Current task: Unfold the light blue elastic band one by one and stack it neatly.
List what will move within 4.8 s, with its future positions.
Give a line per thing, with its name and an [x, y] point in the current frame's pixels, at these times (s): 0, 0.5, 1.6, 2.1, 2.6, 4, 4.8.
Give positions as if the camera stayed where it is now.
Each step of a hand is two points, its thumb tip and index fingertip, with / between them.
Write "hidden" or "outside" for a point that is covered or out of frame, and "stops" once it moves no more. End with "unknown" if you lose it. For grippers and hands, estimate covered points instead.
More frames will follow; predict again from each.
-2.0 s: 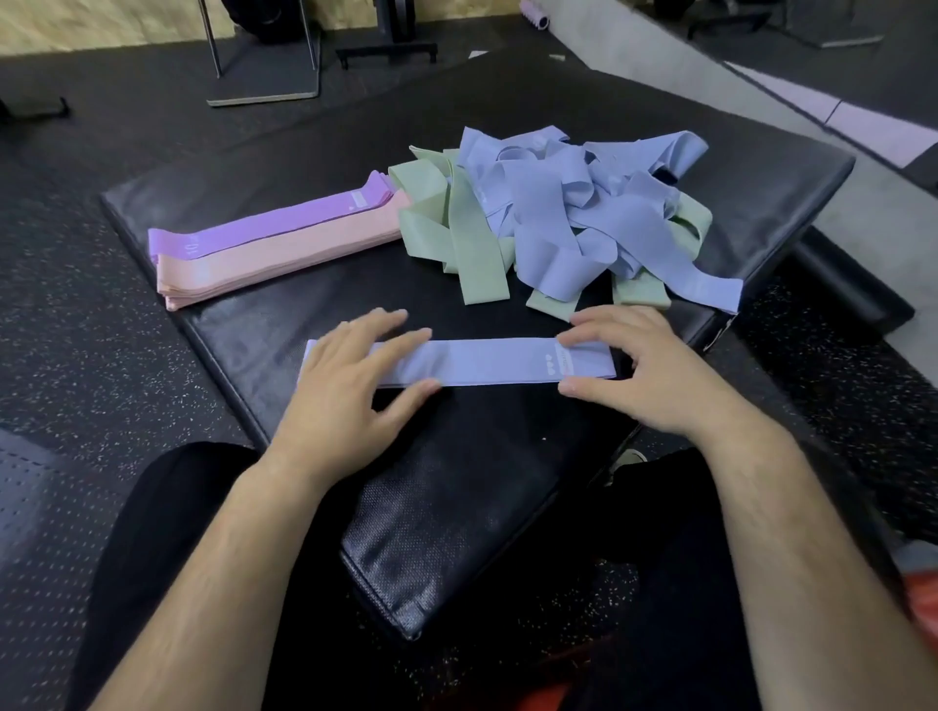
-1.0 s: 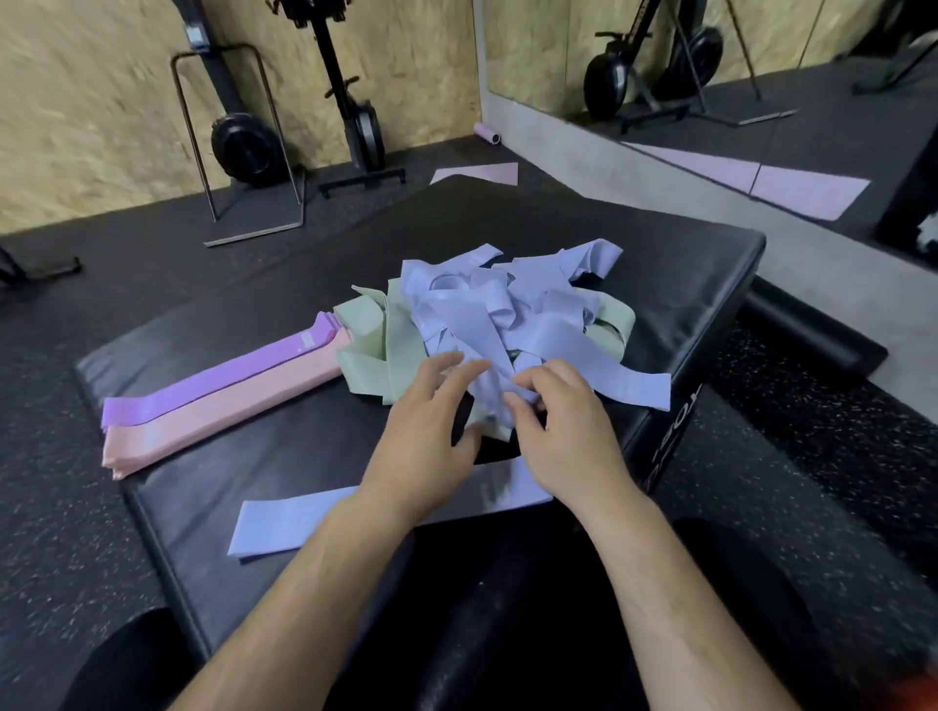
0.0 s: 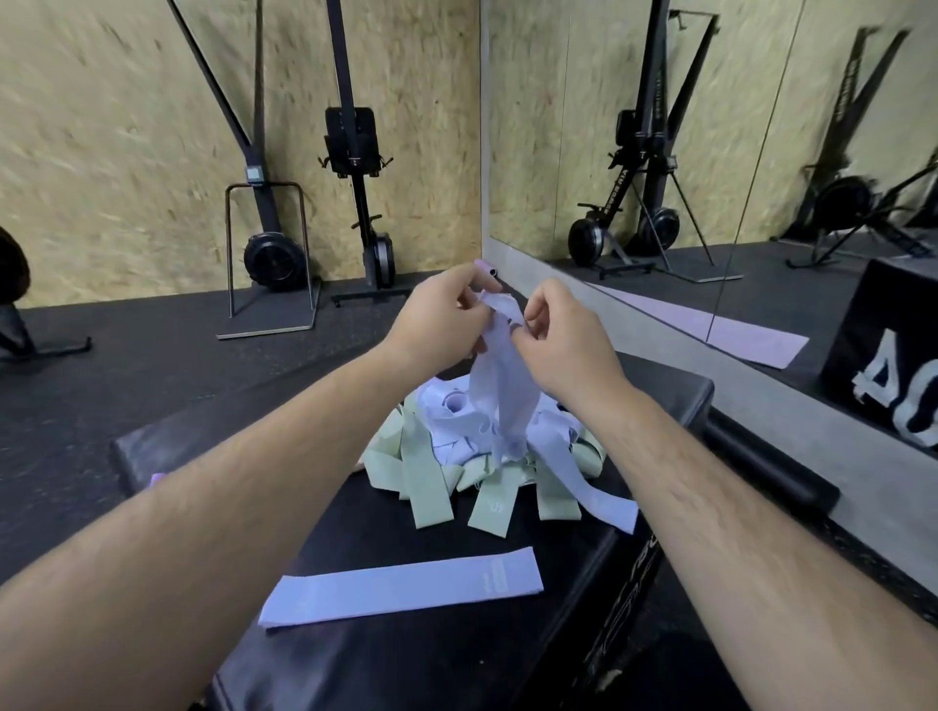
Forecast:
light blue elastic band: [501, 367] [474, 359] [436, 403] [395, 448] [385, 456] [380, 443] [378, 462]
left hand: [471, 307]/[494, 298] [444, 281]/[465, 264] [343, 363]/[339, 351] [265, 441]/[268, 435] [251, 447]/[255, 440] [239, 473]/[243, 443] [244, 458]/[216, 481]
right hand: [526, 326]/[535, 320] [485, 395]/[502, 394] [520, 398]/[506, 407] [486, 419]/[474, 439] [465, 417]/[437, 434] [503, 433]/[492, 423] [483, 424]/[497, 457]

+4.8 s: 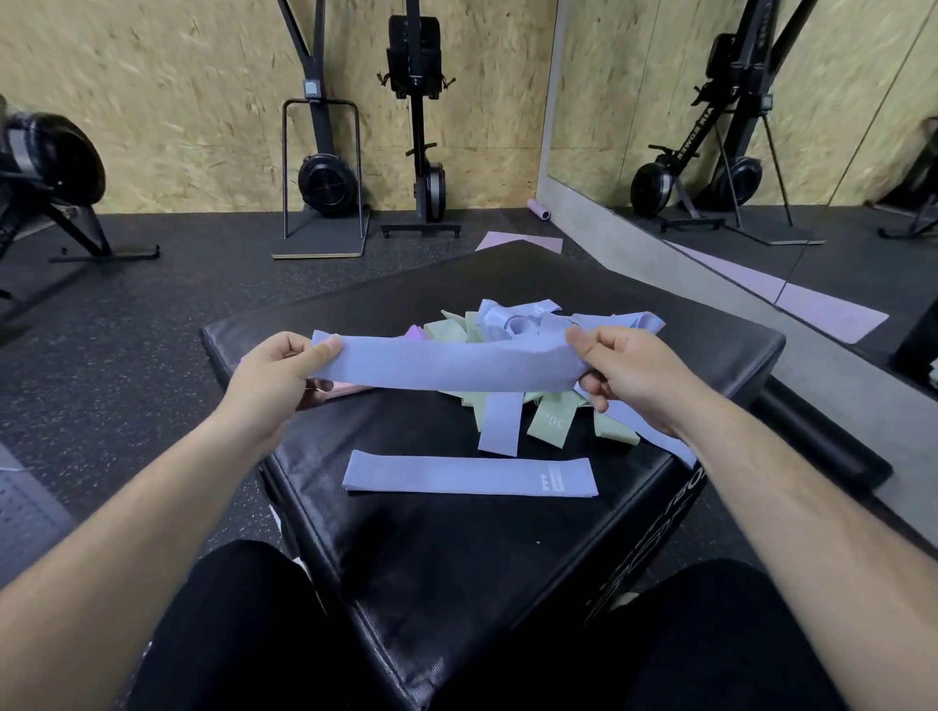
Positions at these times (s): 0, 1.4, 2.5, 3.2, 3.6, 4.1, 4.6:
light blue elastic band: [450, 364] [470, 476] stops
light blue elastic band: [501, 415] [501, 415] [501, 415] [482, 387] [457, 387] [396, 406] [403, 396]
left hand: [339, 338]/[315, 354] [350, 459]/[350, 458] [477, 474]/[482, 467] [467, 460]/[467, 459] [441, 443]/[447, 443] [320, 397]/[325, 413] [312, 397]/[320, 413]
right hand: [566, 331]/[573, 366] [577, 476]/[575, 457] [504, 462]/[498, 464] [494, 465]/[486, 445] [455, 450]/[449, 448] [448, 409]/[457, 408] [483, 385]/[488, 388]

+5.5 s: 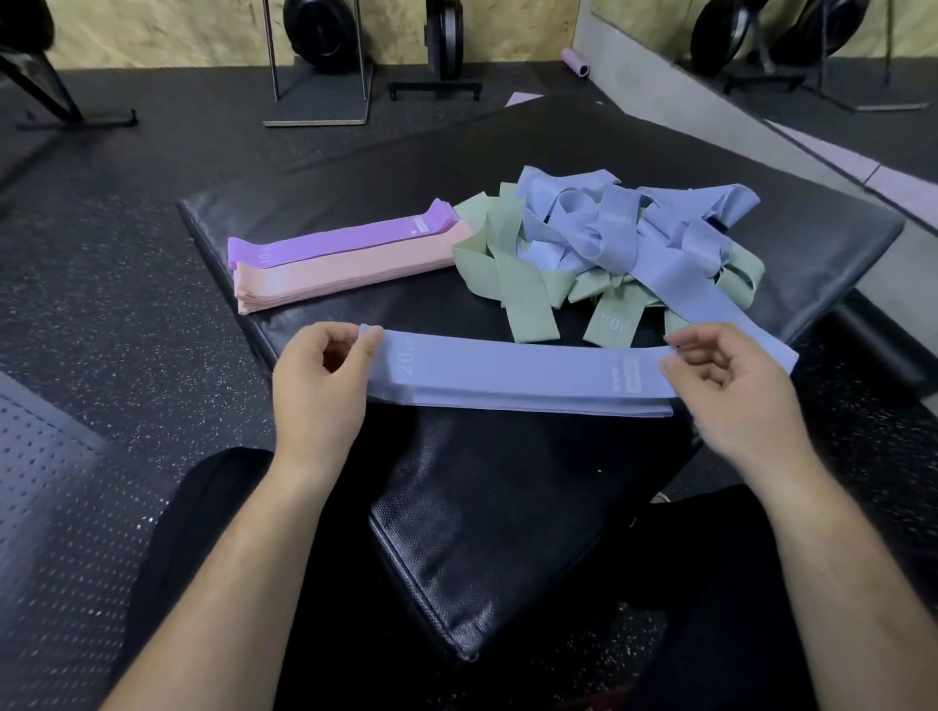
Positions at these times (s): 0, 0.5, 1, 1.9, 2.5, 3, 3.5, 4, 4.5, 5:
light blue elastic band: [701, 298] [701, 298] [701, 298] [707, 306] [654, 297] [579, 319] [486, 306] [516, 335] [520, 375] [520, 382]
left hand: [369, 327]/[365, 338] [387, 361]/[374, 340] [562, 404]/[564, 378] [689, 387]/[690, 361] [656, 336]/[653, 344] [523, 322]/[526, 329] [374, 279]/[378, 292] [362, 291]/[370, 305] [383, 336]/[379, 332] [401, 355]/[388, 325]
right hand: [665, 356]/[669, 342] [648, 382]/[636, 366] [645, 420]/[637, 386] [793, 356]/[785, 340] [668, 343]/[686, 299] [549, 341]/[541, 317] [591, 319]/[594, 319] [681, 328]/[684, 300] [665, 357]/[659, 343] [631, 382]/[629, 363]

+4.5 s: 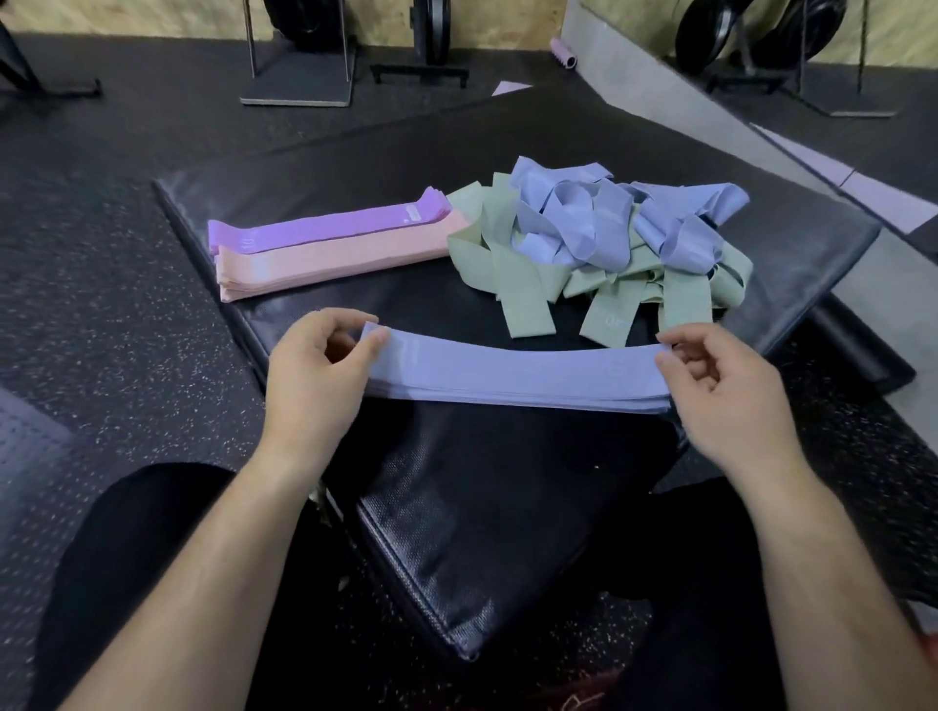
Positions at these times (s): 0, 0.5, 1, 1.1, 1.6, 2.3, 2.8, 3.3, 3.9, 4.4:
light blue elastic band: [601, 226] [601, 226] [601, 226] [601, 226] [601, 226] [590, 264] [589, 289] [585, 315] [569, 318] [582, 251]
left hand: [378, 328]/[374, 324] [395, 348]/[383, 317] [511, 399]/[507, 368] [527, 398]/[518, 367] [599, 284]/[604, 269] [647, 330]/[664, 333] [619, 278]/[596, 257] [621, 301]/[614, 275] [573, 285]/[560, 301] [597, 207]/[593, 223]
right hand: [662, 354]/[658, 340] [628, 379]/[626, 360] [611, 408]/[614, 368] [619, 389]/[618, 358] [630, 292]/[612, 277] [648, 284]/[662, 260] [630, 361]/[631, 304] [628, 306]/[652, 261] [594, 323]/[620, 272] [587, 238]/[598, 245]

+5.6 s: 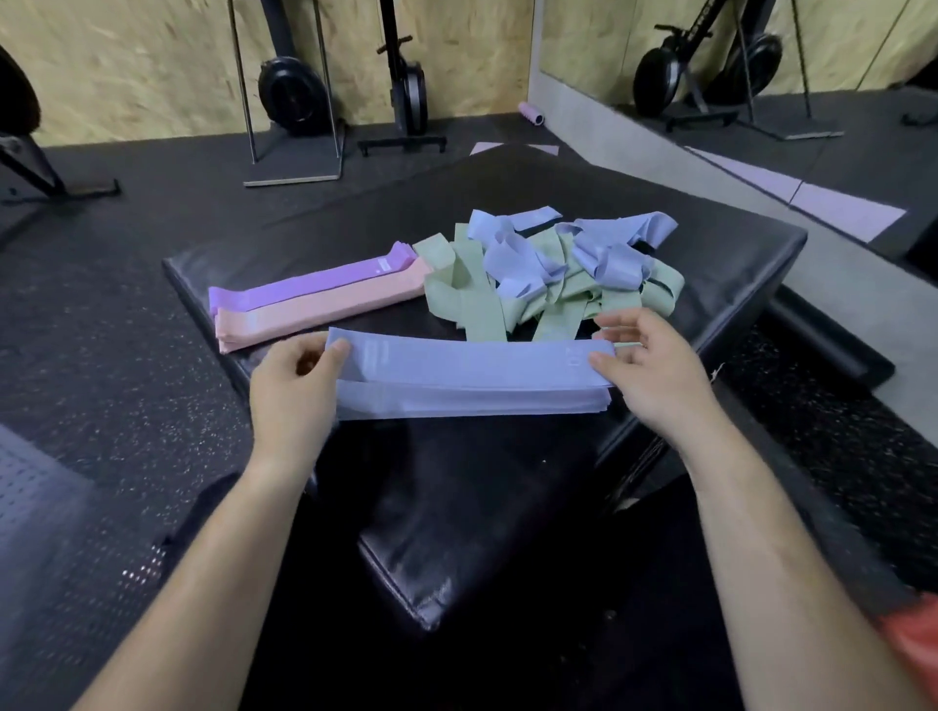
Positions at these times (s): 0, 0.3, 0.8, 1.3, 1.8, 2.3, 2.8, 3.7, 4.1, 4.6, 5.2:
light blue elastic band: [469, 362] [469, 393] [473, 394] [473, 394] [473, 394] [473, 394] [473, 394] [473, 394] [473, 394] [473, 394] hidden
light blue elastic band: [519, 264] [519, 264] [519, 264] [519, 264] [519, 264] [519, 264] [538, 214] [460, 198] [467, 280] [470, 359] [472, 390]
left hand: [338, 340]/[347, 348] [347, 376]/[343, 356] [440, 393]/[436, 358] [492, 408]/[495, 387] [537, 323]/[540, 305] [533, 295]/[538, 297] [527, 164]/[568, 155] [393, 43]/[380, 74] [310, 196]/[308, 220] [334, 351]/[332, 358] [346, 373]/[341, 376]
right hand: [595, 356]/[596, 324] [583, 380]/[572, 362] [563, 405]/[559, 367] [575, 414]/[567, 381] [559, 318]/[547, 295] [564, 308]/[558, 285] [548, 210]/[564, 181] [449, 211]/[453, 185] [562, 316]/[557, 290] [599, 353]/[606, 321] [589, 379]/[578, 358]

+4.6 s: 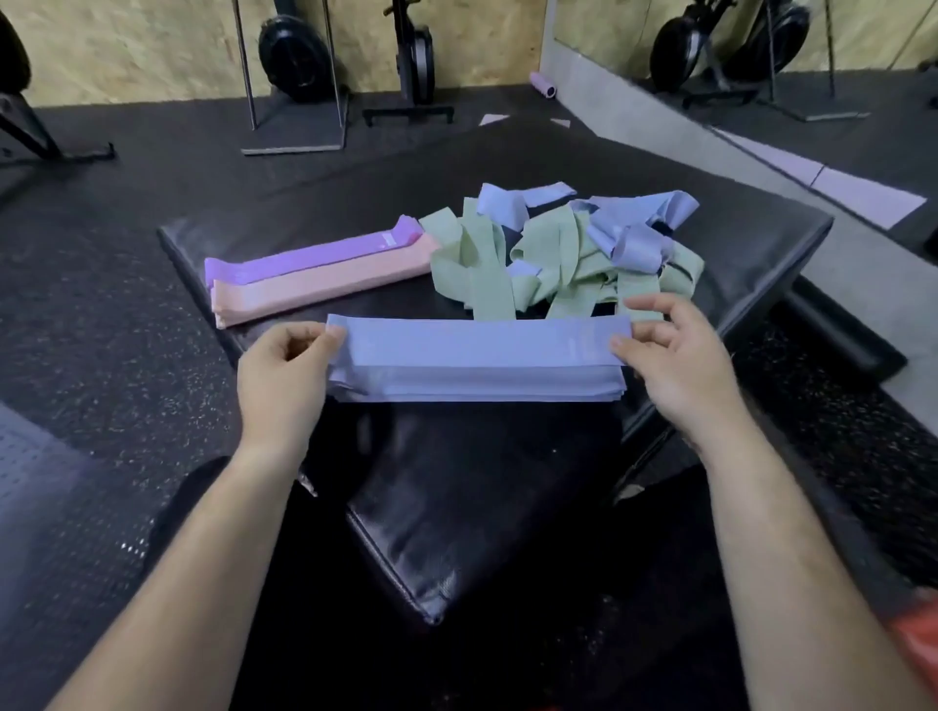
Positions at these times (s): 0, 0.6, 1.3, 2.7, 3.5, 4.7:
light blue elastic band: [478, 342] [479, 374] stops
light blue elastic band: [523, 268] [523, 268] [523, 268] [549, 245] [599, 263] [483, 274]
left hand: [335, 329]/[334, 336] [349, 352]/[343, 355] [381, 368]/[370, 368] [537, 227]/[542, 239] [605, 237]/[596, 251] [321, 222]/[334, 242]
right hand: [616, 339]/[625, 306] [602, 366]/[592, 344] [587, 385]/[585, 367] [584, 295]/[573, 290] [599, 278]/[601, 272] [626, 271]/[626, 267]

